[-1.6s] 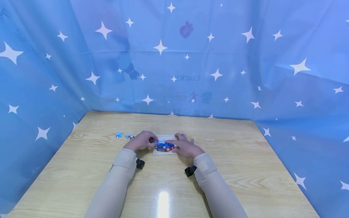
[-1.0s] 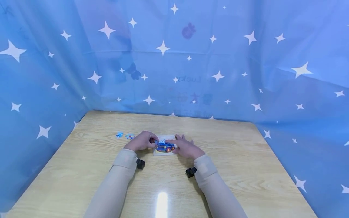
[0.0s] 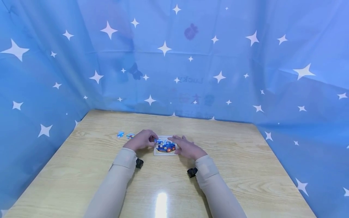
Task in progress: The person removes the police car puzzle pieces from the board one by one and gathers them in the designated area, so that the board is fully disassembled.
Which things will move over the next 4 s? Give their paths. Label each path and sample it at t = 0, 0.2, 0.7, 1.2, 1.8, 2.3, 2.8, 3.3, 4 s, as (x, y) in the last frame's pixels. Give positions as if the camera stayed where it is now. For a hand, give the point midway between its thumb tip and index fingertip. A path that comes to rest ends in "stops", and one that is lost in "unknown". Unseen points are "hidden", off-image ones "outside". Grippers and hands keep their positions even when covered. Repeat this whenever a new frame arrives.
blue and white jigsaw piece: (159, 142) (157, 141) (154, 142) (151, 143) (147, 145) (144, 146) (143, 147) (143, 147) hidden
left hand: (161, 142) (159, 141) (157, 142) (153, 143) (149, 144) (146, 146) (146, 147) (146, 147) (153, 145)

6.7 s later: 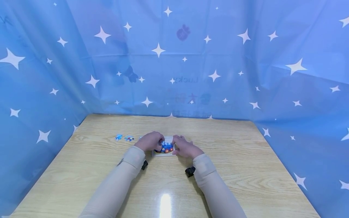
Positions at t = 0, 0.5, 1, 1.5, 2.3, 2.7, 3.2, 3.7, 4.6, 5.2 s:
blue jigsaw piece with car door: (164, 146) (164, 146) (164, 146) (163, 146) (163, 146) (163, 145) (161, 145) (157, 144) (150, 144) (144, 144)
left hand: (166, 145) (166, 146) (165, 146) (166, 145) (166, 147) (166, 147) (165, 143) (161, 143) (153, 143) (148, 143)

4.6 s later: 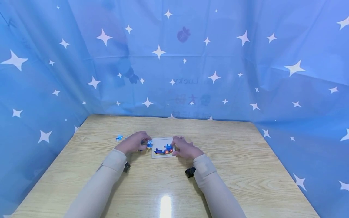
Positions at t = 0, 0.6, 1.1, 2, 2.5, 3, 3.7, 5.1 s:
blue jigsaw piece with car door: (150, 144) (144, 144) (139, 144) (129, 147) (128, 148) (127, 148) hidden (127, 148)
left hand: (153, 144) (148, 144) (142, 145) (132, 147) (131, 148) (131, 148) (144, 143) (171, 148)

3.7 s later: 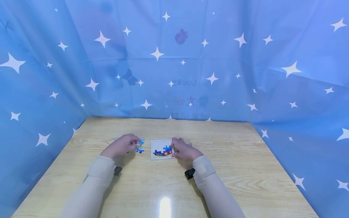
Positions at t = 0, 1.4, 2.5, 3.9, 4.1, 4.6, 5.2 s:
light blue jigsaw piece with car rear: (167, 148) (168, 149) (170, 148) (158, 146) (156, 144) (151, 145) (144, 144)
left hand: (143, 144) (170, 149) (173, 150) (162, 146) (161, 145) (155, 145) (148, 144)

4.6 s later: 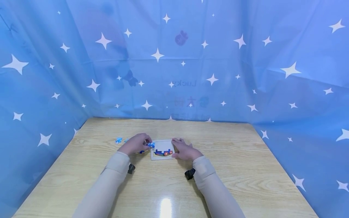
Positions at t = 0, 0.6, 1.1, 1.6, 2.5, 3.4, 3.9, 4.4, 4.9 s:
light blue jigsaw piece with car rear: (151, 145) (144, 144) (136, 143) (127, 143) (116, 148) stops
left hand: (155, 146) (148, 144) (140, 144) (131, 145) (119, 150) (119, 150) (135, 145) (158, 150) (161, 154)

